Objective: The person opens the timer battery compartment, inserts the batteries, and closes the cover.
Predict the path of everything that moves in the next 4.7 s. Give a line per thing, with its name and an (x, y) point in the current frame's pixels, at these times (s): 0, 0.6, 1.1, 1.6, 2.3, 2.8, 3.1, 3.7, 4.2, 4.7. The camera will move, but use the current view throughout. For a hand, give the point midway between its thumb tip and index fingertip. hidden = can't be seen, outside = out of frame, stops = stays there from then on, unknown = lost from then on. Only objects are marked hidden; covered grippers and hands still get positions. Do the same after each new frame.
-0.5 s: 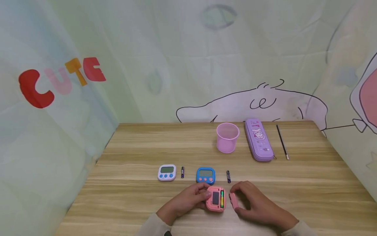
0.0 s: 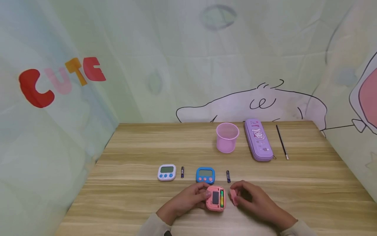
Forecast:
pink battery cover: (234, 197) (229, 195) (225, 196) stops
right hand: (225, 192) (222, 189) (217, 189) (217, 190) (217, 191) (216, 191) (216, 191) (216, 191) (216, 191) (218, 188)

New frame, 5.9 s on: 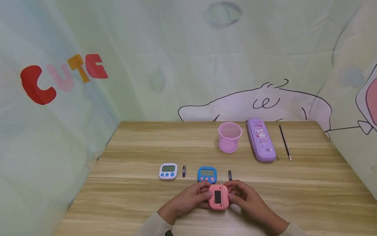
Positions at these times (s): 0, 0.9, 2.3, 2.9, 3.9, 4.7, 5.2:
pink digital timer: (219, 197) (218, 197) (218, 195) (218, 195) (221, 188) stops

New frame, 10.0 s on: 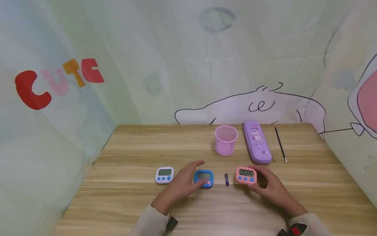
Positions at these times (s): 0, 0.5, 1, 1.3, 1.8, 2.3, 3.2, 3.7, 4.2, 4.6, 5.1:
left hand: (199, 169) (196, 175) (194, 176) (194, 176) (195, 177) (195, 174) (195, 175) (199, 178) stops
right hand: (240, 174) (240, 178) (243, 176) (243, 176) (243, 175) (244, 174) (220, 180) (200, 182) (198, 184) (202, 177) (203, 175)

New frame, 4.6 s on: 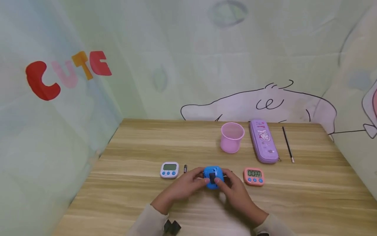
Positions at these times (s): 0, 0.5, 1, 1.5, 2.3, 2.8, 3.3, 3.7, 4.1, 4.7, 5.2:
blue digital timer: (213, 177) (212, 179) (210, 181) (211, 182) (209, 181) (209, 183) (209, 182) (209, 179) (208, 177) (207, 176) (206, 174)
blue battery cover: (220, 176) (219, 178) (217, 180) (217, 181) (215, 180) (216, 182) (216, 181) (218, 181) (218, 184) (218, 185) (217, 197)
right hand: (207, 174) (208, 172) (205, 172) (207, 171) (205, 171) (205, 171) (206, 171) (208, 169) (209, 171) (211, 174) (211, 188)

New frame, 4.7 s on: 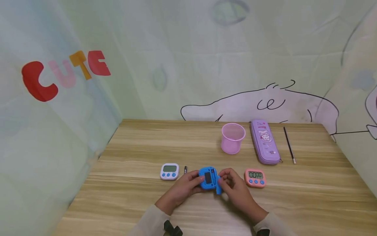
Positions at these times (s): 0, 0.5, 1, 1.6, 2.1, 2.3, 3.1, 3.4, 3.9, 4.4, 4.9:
blue battery cover: (219, 186) (218, 199) (217, 201) stops
right hand: (211, 176) (211, 189) (209, 191) (208, 192) (209, 190) (209, 190) (218, 176) (223, 172) (224, 176) (224, 178) (218, 178)

